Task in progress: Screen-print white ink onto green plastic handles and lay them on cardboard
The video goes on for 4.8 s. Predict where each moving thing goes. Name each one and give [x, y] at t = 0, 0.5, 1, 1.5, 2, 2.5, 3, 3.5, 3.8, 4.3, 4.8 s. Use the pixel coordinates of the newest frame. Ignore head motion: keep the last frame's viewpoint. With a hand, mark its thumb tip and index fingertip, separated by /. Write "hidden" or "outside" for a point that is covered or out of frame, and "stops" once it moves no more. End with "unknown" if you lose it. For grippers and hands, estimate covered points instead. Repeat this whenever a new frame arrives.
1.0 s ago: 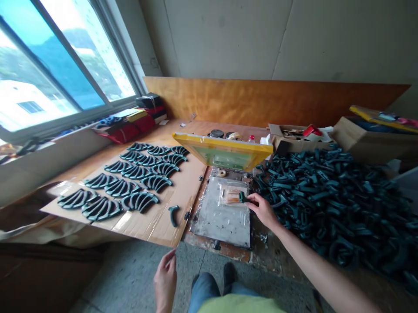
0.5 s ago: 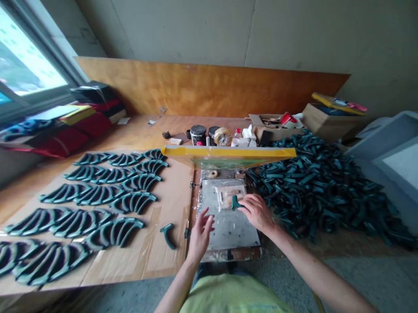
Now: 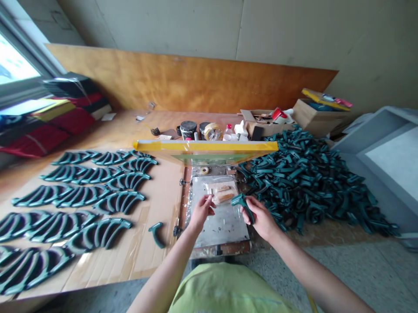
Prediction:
yellow-edged printing screen frame: [205, 152] [205, 152] [205, 152] [205, 152] [205, 152] [210, 157] [211, 212] [209, 210] [209, 210] [209, 211] [210, 201]
small squeegee: hidden hidden hidden hidden hidden hidden [215, 167] [219, 173] [217, 191] [216, 197] [218, 161]
green plastic handle: [245, 206] [241, 222] [223, 206] [221, 204] [218, 193] [145, 243] stops
left hand: [211, 195]/[214, 197] [222, 207]/[223, 206] [220, 208]/[218, 203] [211, 211]/[209, 200] [179, 202]/[180, 198] [160, 160]/[171, 166] [183, 215]/[178, 205] [184, 215]/[182, 209] [183, 215]/[182, 209] [183, 215]/[182, 209] [163, 193]/[177, 192]
right hand: [246, 203]/[241, 203] [239, 230]/[236, 220] [255, 224]/[250, 221] [222, 207]/[217, 203] [223, 195]/[218, 192] [223, 215]/[216, 207] [221, 170]/[219, 158] [221, 176]/[221, 174] [224, 193]/[220, 195] [222, 196]/[218, 198] [229, 158]/[229, 151]

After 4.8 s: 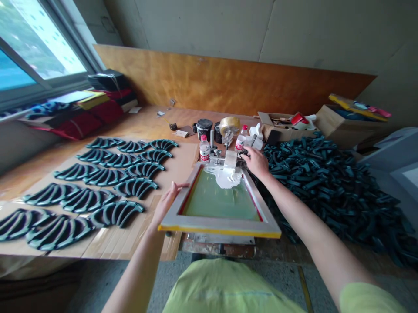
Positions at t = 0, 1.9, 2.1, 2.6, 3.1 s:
yellow-edged printing screen frame: [221, 197] [227, 150] [222, 190] [218, 207] [218, 208]
small squeegee: [231, 160] [231, 160] [231, 160] [228, 176] [225, 187]
left hand: [177, 183]/[188, 185] [173, 145]/[188, 156] [175, 178]/[186, 181] [192, 207]/[188, 200] [191, 208]/[190, 202]
right hand: [242, 158]/[243, 151] [232, 196]/[226, 194] unknown

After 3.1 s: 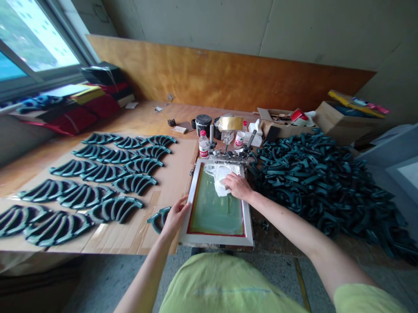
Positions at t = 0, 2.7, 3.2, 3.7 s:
yellow-edged printing screen frame: [218, 203] [220, 196] [222, 195] [224, 183]
small squeegee: [225, 183] [229, 156] stops
left hand: [191, 203]/[189, 198] [182, 184]/[188, 184] [185, 185]/[189, 186] [182, 169]/[188, 172]
right hand: [230, 185]/[226, 187] [247, 175]/[248, 174] [256, 167]/[253, 165] unknown

